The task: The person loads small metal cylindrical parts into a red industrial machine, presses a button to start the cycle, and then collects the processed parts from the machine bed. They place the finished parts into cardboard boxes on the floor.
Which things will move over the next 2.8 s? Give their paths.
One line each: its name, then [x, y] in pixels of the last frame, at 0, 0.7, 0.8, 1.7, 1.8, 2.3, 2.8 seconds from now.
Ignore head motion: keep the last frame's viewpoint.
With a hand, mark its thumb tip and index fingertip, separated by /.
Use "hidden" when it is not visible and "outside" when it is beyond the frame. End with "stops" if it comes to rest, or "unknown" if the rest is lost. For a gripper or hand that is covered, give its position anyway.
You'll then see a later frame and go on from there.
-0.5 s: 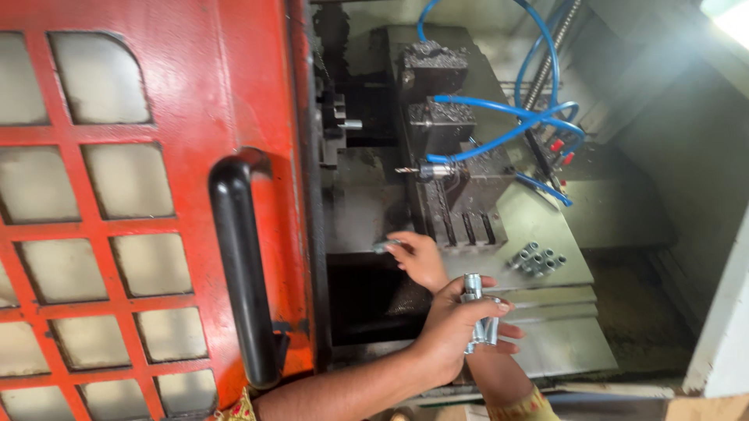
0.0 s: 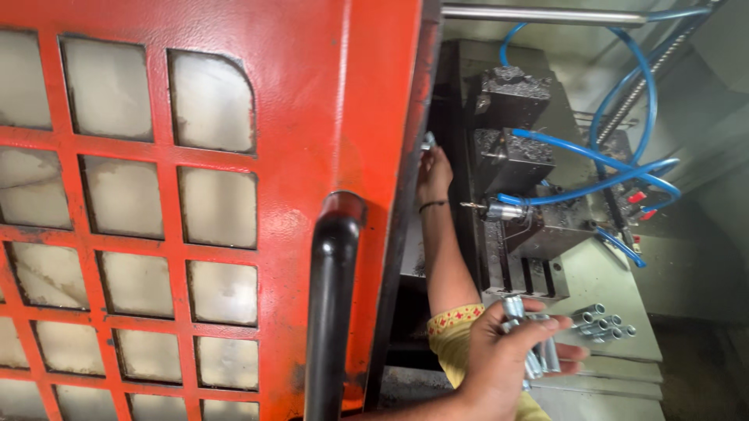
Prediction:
bunch of silver metal cylinders: [530, 341] [542, 352] [543, 352] [548, 363] [545, 362] [516, 373] [489, 366]
small silver metal cylinder: [428, 141] hidden hidden hidden hidden [421, 156] [421, 156]
left hand: [546, 324]/[539, 307] [562, 338]/[552, 321] [562, 339]/[553, 322] [568, 352]/[556, 332] [566, 352]/[556, 332] [539, 357]/[533, 338] [514, 355]/[512, 338]
right hand: [439, 142]/[432, 144] [434, 144]/[427, 137] [429, 141]/[421, 140] [424, 145]/[425, 133] [424, 143]/[426, 131] [484, 308]/[472, 293] outside

